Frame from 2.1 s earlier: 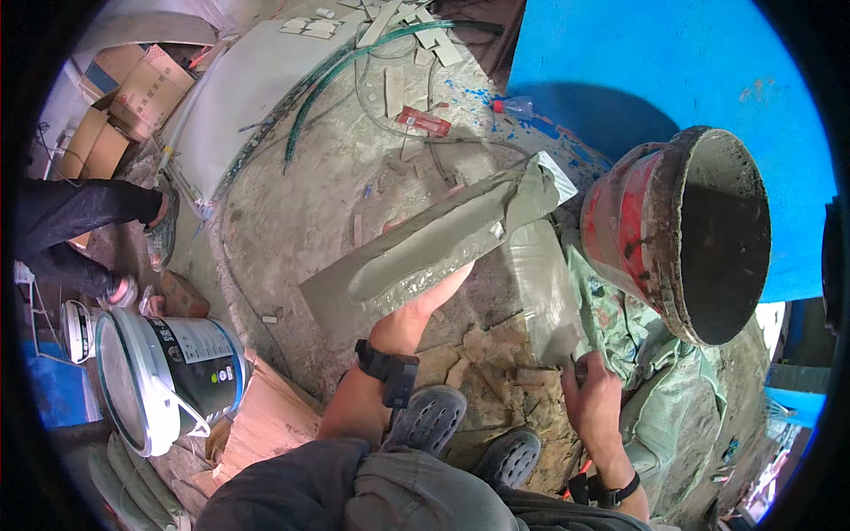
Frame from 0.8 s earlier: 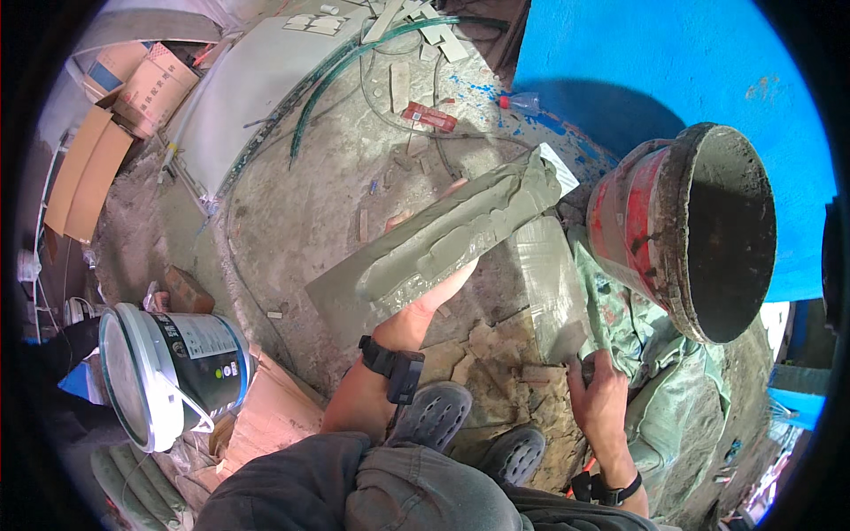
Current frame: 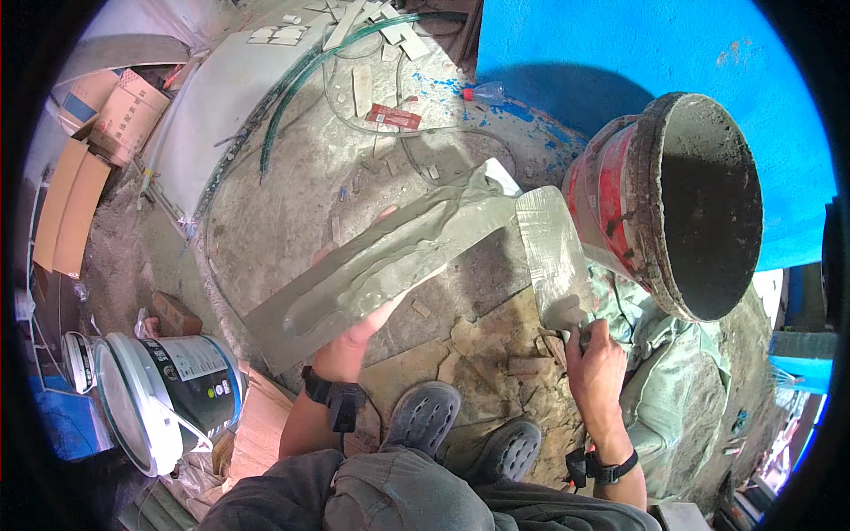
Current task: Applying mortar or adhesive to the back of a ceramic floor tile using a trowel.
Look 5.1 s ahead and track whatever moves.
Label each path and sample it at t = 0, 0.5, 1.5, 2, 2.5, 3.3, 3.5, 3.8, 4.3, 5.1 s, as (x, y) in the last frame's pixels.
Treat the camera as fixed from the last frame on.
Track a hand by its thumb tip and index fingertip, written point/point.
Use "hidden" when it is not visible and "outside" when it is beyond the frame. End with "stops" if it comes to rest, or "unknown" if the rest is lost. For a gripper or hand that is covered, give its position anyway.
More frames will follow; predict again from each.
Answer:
long mortar-coated tile: (385, 263) (385, 275) (383, 310) (393, 331) (391, 308) (396, 315) (396, 313) (395, 316) (387, 320) (471, 296)
metal trowel: (554, 263) (538, 287) (557, 284) (555, 258) (510, 273) (567, 279) (573, 282) (554, 304) (575, 313) (691, 341)
left hand: (331, 237)/(389, 210) (308, 266)/(383, 230) (317, 287)/(388, 261) (333, 304)/(407, 295) (336, 277)/(412, 252) (304, 282)/(388, 276) (305, 287)/(388, 278) (309, 283)/(388, 276) (297, 293)/(368, 289) (361, 260)/(451, 253)
right hand: (575, 331)/(589, 335) (565, 349)/(580, 351) (593, 350)/(608, 353) (588, 323)/(606, 322) (547, 351)/(562, 355) (599, 345)/(613, 350) (600, 354)/(614, 357) (596, 365)/(610, 367) (612, 375)/(626, 379) (676, 423)/(683, 422)

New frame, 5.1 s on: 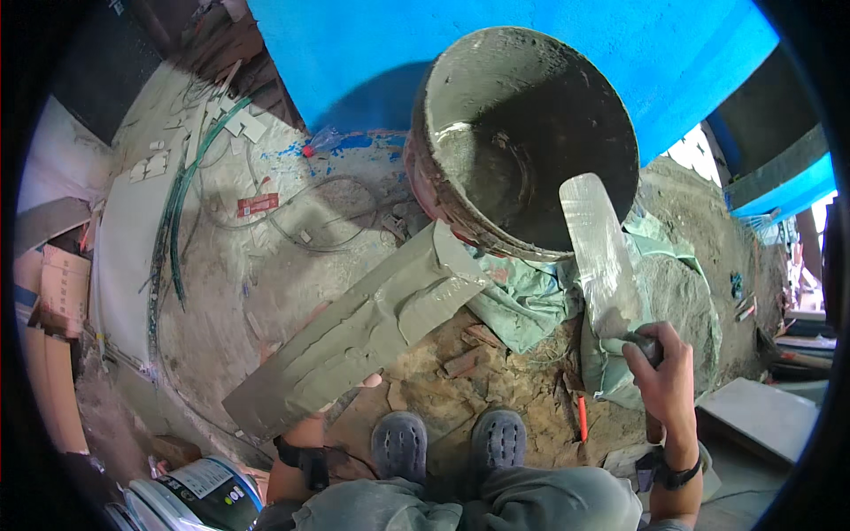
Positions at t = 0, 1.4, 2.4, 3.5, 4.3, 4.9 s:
long mortar-coated tile: (356, 332) hidden (354, 269) (279, 265) (309, 265) (337, 276)
metal trowel: (602, 262) (584, 297) (580, 302) (535, 213) (437, 252) (434, 182)
right hand: (630, 348)/(640, 342) (564, 358)/(600, 349) (594, 390)/(611, 391) (607, 322)/(612, 320) (552, 360)/(564, 345) (568, 296)/(595, 276)

